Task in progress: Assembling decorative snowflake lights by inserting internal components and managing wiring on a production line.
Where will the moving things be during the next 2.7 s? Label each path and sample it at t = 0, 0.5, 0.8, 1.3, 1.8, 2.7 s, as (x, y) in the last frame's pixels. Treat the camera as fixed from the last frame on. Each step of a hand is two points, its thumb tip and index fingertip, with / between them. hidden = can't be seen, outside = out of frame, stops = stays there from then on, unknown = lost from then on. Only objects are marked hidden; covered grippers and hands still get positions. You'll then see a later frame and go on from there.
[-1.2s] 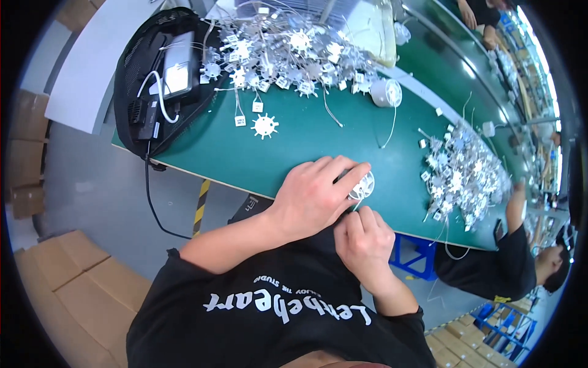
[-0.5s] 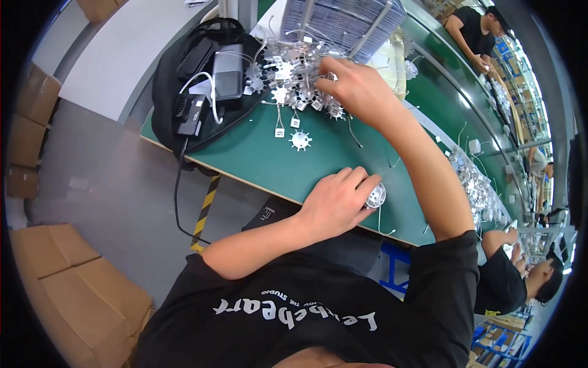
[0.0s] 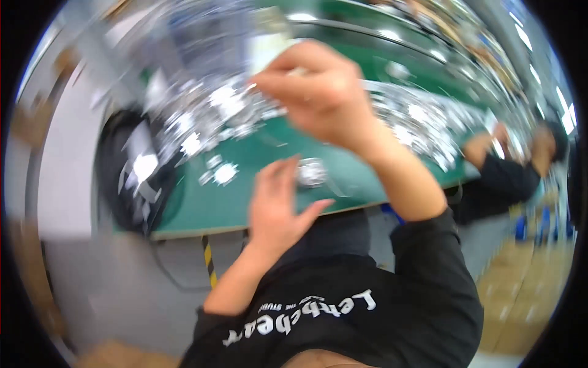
snowflake-shaped LED plate with QR tag: hidden (306, 194) (312, 187) (348, 170) (326, 181) (322, 182)
left hand: (320, 200)/(295, 157) (280, 177)/(293, 172) (308, 195)/(297, 182) (324, 193)/(315, 158) (327, 197)/(313, 171) (329, 196)/(315, 174)
right hand: (277, 94)/(258, 84) (336, 198)/(340, 179) (335, 213)/(338, 194) (344, 189)/(353, 161) (327, 197)/(330, 173) (328, 197)/(326, 178)

